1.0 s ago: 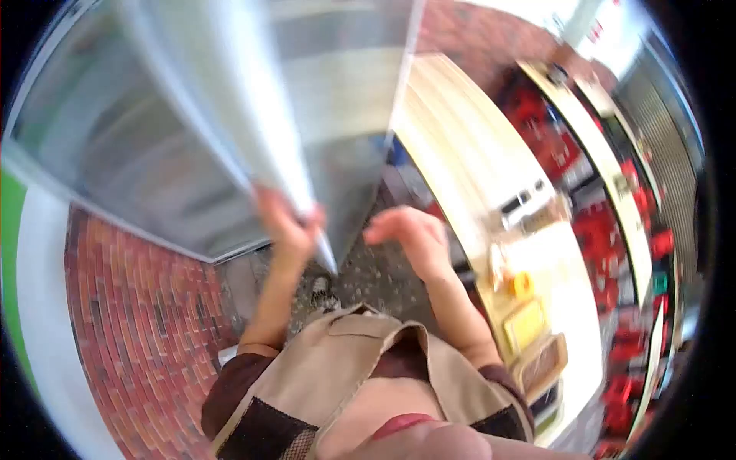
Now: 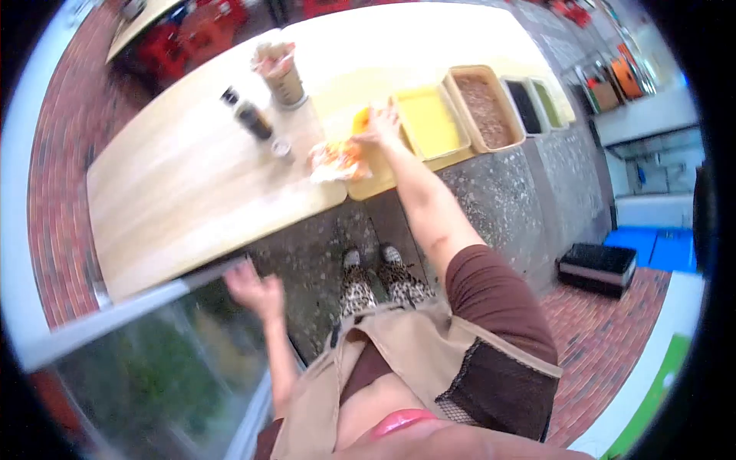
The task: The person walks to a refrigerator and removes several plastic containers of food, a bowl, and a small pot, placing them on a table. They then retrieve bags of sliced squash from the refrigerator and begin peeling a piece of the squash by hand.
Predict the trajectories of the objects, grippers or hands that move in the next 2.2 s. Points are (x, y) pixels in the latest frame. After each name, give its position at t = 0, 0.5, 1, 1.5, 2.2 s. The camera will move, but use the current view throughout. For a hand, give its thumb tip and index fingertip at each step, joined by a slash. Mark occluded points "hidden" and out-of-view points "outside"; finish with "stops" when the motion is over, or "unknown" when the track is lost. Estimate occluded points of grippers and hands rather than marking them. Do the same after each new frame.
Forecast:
glass refrigerator door: (155, 368) (203, 318) stops
small yellow plastic pot: (365, 121) (499, 222) (613, 222) (635, 137) (604, 44)
clear plastic bag of orange food: (337, 160) (332, 161) (522, 109) (622, 103) (599, 29)
left hand: (263, 287)/(243, 272) (319, 166)/(310, 156) (525, 95)/(515, 79) (626, 98)/(622, 80) (600, 26)/(600, 23)
right hand: (354, 137)/(374, 102) (506, 219)/(502, 202) (629, 224)/(621, 213) (652, 135)/(641, 120) (616, 42)/(602, 32)

